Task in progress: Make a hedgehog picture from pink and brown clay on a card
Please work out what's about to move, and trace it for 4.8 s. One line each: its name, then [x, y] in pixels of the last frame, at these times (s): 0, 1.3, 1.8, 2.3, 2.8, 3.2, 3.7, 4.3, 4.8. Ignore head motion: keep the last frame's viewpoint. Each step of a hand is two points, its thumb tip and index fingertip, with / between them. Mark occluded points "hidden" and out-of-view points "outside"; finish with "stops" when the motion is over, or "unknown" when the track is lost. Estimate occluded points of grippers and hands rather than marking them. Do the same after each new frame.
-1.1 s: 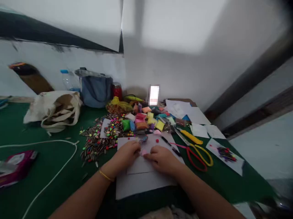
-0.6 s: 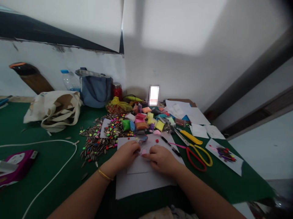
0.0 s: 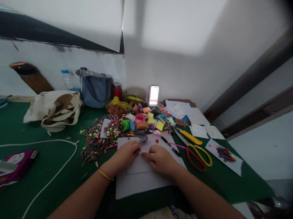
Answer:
left hand: [137, 152]/[140, 153] [144, 154]/[141, 154] [140, 155]/[140, 153] [137, 155]/[140, 153] [138, 155]/[140, 153] [138, 156]/[141, 155] stops
right hand: [150, 160]/[142, 155] [153, 157]/[145, 153] [154, 160]/[145, 157] [149, 161]/[142, 157] [149, 161]/[141, 155] [153, 155]/[144, 149] [153, 149]/[146, 141] [155, 153]/[145, 145] [155, 155]/[145, 151]

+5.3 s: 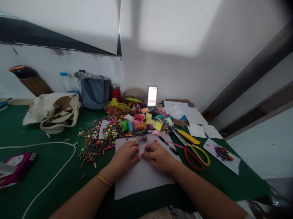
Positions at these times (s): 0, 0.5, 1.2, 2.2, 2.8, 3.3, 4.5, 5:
left hand: [139, 159]/[139, 153] [138, 159]/[139, 153] [136, 158]/[139, 156] [135, 153]/[138, 153] [139, 155]/[139, 156] stops
right hand: [151, 159]/[141, 157] [149, 160]/[140, 157] [149, 160]/[140, 156] [147, 162]/[138, 156] [150, 157]/[141, 150] [150, 156]/[142, 151] [150, 156]/[142, 152] [150, 156]/[141, 150]

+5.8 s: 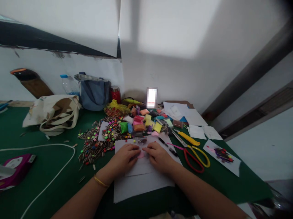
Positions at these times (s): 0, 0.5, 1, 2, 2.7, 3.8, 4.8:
left hand: [137, 158]/[143, 154] [140, 158]/[145, 154] [140, 161]/[144, 153] [138, 161]/[141, 149] [142, 154]/[142, 149] [135, 159]/[139, 147] [135, 158]/[135, 156]
right hand: [151, 156]/[141, 150] [152, 155]/[143, 147] [152, 155]/[142, 148] [149, 160]/[140, 158] [151, 156]/[142, 152] [147, 161]/[140, 158] [147, 162]/[138, 156]

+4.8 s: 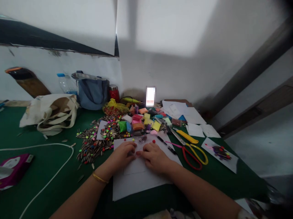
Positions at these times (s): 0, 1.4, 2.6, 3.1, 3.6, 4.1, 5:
left hand: [134, 157]/[134, 155] [137, 156]/[137, 156] [134, 159]/[142, 154] [138, 158]/[143, 155] [137, 158]/[143, 155] [137, 159]/[142, 157] [136, 158]/[139, 151]
right hand: [146, 160]/[137, 154] [147, 155]/[139, 149] [151, 153]/[142, 148] [148, 155]/[141, 150] [149, 156]/[140, 149] [149, 154]/[141, 148] [144, 141]/[142, 136]

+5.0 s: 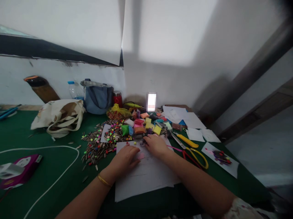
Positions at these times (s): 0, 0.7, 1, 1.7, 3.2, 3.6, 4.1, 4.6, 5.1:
small clear bag of purplish-gray clay: [144, 142] [144, 143] [144, 147] [147, 148] [141, 149] stops
left hand: [138, 161]/[140, 153] [144, 145]/[143, 143] [141, 148]/[144, 144] [143, 152]/[145, 148] [141, 150]/[143, 149] [140, 149]/[143, 144] [141, 150]/[143, 150] [142, 150]/[143, 149] [141, 150]/[140, 153]
right hand: [146, 144]/[144, 140] [147, 148]/[146, 146] [147, 150]/[146, 151] [144, 152]/[147, 150] [140, 155]/[137, 144] [142, 151]/[142, 144] [140, 152]/[141, 146] [141, 152]/[142, 148] [142, 152]/[142, 150]

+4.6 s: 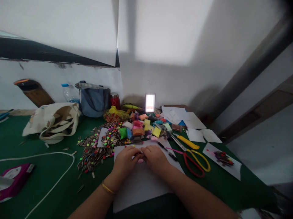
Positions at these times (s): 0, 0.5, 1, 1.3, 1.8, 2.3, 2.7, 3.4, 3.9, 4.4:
small clear bag of purplish-gray clay: [141, 153] [141, 153] [152, 143] [153, 139] [147, 144] [147, 145] [149, 143] [148, 140] [148, 138] hidden
small clear bag of dark brown clay: [164, 133] [164, 133] [164, 133] [164, 133] [164, 133] [164, 133] [164, 133] [168, 133] [167, 131] [147, 144]
left hand: [141, 155]/[142, 154] [140, 155]/[139, 157] [135, 150]/[137, 150] [141, 162]/[145, 161] [141, 163]/[146, 159] [139, 157]/[143, 155] [143, 148]/[149, 143] [143, 148]/[148, 141] [149, 149]/[150, 146] [141, 147]/[140, 146]
right hand: [140, 156]/[141, 152] [141, 156]/[141, 155] [154, 145]/[152, 139] [155, 142]/[154, 139] [147, 147]/[149, 144] [167, 133]/[172, 133] [177, 134]/[176, 136] [170, 129]/[173, 130] [167, 129]/[170, 130] [149, 149]/[147, 144]

